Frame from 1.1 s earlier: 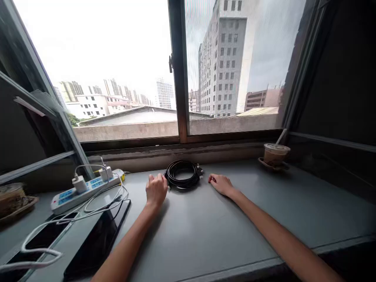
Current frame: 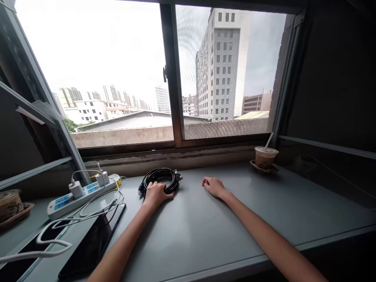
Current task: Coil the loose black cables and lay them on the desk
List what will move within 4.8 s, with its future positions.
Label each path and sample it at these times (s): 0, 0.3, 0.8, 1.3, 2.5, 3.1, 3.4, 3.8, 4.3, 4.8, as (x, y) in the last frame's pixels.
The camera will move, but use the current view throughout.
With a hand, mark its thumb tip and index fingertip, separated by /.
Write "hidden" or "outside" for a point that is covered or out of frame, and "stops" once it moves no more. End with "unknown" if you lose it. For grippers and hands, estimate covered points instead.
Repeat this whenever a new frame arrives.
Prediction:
bundle of coiled black cables: (160, 182) (150, 184) (142, 185) (142, 185) (139, 181) stops
black HDMI cable: hidden hidden hidden hidden (184, 196) (185, 207) (178, 205) (168, 177) (160, 151) (157, 150)
left hand: (174, 192)/(166, 193) (165, 192)/(156, 192) (157, 193)/(152, 188) (155, 182)/(153, 184) (187, 194)/(190, 186) (177, 170)/(177, 181) (166, 126)/(176, 145) (128, 122)/(138, 141) (161, 131)/(167, 142) (166, 139)/(176, 139)
right hand: (202, 183)/(205, 185) (203, 184)/(205, 186) (205, 185)/(205, 187) (203, 184)/(206, 186) (203, 178)/(202, 182) (192, 193)/(196, 192) (180, 185)/(183, 186) (159, 163)/(157, 156) (161, 139)/(157, 139) (162, 147)/(158, 147)

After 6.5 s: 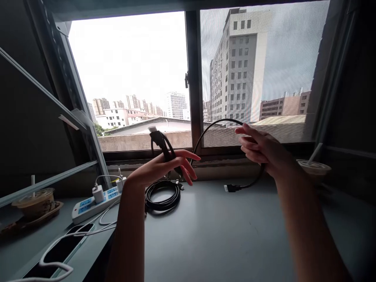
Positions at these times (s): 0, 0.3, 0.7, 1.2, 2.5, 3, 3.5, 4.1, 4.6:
black HDMI cable: (197, 147) (207, 155) (205, 155) (196, 153) (211, 167) (212, 151) (197, 168) (219, 160) (214, 182)
left hand: (189, 158)/(201, 161) (172, 135)/(183, 142) (158, 129)/(164, 147) (117, 121)/(141, 154) (197, 147)/(201, 147) (166, 125)/(177, 134) (152, 118)/(155, 155) (153, 112)/(161, 157) (206, 140)/(207, 179)
right hand: (241, 124)/(235, 133) (259, 113)/(243, 116) (265, 110)/(245, 123) (234, 128)/(221, 133) (232, 127)/(229, 121) (293, 111)/(259, 111) (227, 134)/(216, 123) (212, 138)/(207, 134) (205, 183)/(204, 173)

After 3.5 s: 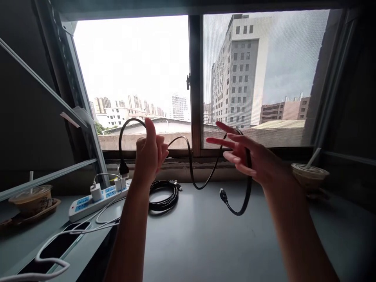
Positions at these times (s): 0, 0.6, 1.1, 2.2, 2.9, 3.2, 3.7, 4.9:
black HDMI cable: (195, 168) (217, 161) (211, 182) (203, 151) (223, 150) (219, 152) (229, 160) (211, 149)
left hand: (152, 117)/(154, 154) (153, 112)/(160, 156) (205, 141)/(205, 180) (181, 134)/(170, 156) (214, 158)/(217, 174) (212, 154)/(218, 173) (229, 178)/(235, 201) (189, 138)/(195, 139)
right hand: (226, 136)/(216, 125) (211, 139)/(206, 135) (203, 183)/(202, 173) (214, 138)/(220, 153) (228, 140)/(250, 165) (225, 140)/(244, 160) (224, 141)/(242, 156) (222, 133)/(224, 118)

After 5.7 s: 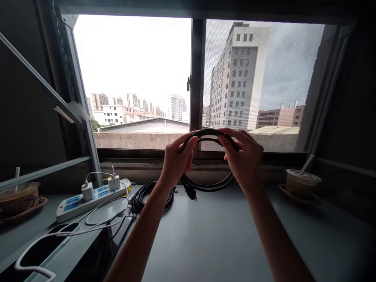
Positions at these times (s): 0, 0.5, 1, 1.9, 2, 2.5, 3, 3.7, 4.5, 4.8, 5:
black HDMI cable: (207, 160) (203, 157) (204, 163) (211, 163) (213, 161) (216, 155) (205, 156) (199, 194) (201, 198) (200, 196) (199, 194)
left hand: (197, 138)/(200, 133) (184, 130)/(189, 137) (189, 132)/(187, 137) (203, 147)/(199, 142) (203, 155)/(201, 152) (205, 160)/(205, 165) (192, 157)/(195, 164) (186, 194)/(185, 196) (201, 214)/(205, 210) (202, 212)/(205, 207) (200, 207)/(205, 203)
right hand: (220, 136)/(219, 131) (214, 141)/(218, 149) (225, 131)/(207, 138) (221, 137)/(219, 132) (225, 136)/(224, 131) (230, 133)/(229, 130) (214, 146)/(218, 139) (208, 188)/(210, 187) stops

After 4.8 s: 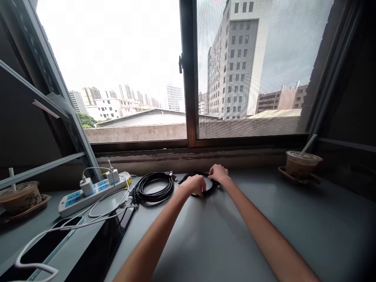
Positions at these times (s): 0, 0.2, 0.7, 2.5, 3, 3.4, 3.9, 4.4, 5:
black HDMI cable: hidden hidden hidden hidden hidden (139, 159) (150, 155) (167, 151) (188, 146)
left hand: (201, 198)/(204, 194) (199, 193)/(205, 190) (191, 192)/(198, 192) unknown
right hand: (208, 176)/(211, 175) (208, 175)/(210, 173) (209, 176)/(211, 173) (198, 137)/(198, 140) (190, 142)/(191, 144) (192, 142)/(191, 144) (171, 156)/(179, 163) (176, 168)/(177, 163) (215, 118)/(208, 113)

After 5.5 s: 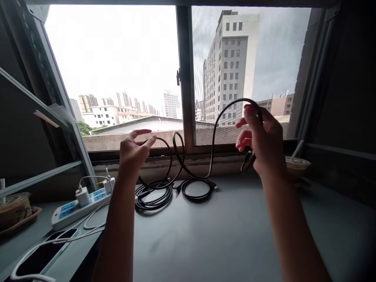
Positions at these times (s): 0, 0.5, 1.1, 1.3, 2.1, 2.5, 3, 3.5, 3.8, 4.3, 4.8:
black HDMI cable: (191, 158) (191, 156) (185, 142) (188, 145) (219, 163) (199, 158) (202, 143) (202, 139) (210, 133) (201, 142) (202, 149)
right hand: (244, 108)/(242, 114) (227, 119)/(232, 135) (210, 122)/(194, 131) (206, 127)/(196, 137) (209, 150)/(207, 150) (208, 141)/(202, 140) (213, 133)/(229, 146) (209, 141)/(234, 156) (223, 124)/(234, 137) (212, 131)/(220, 112) (219, 126)/(213, 117)

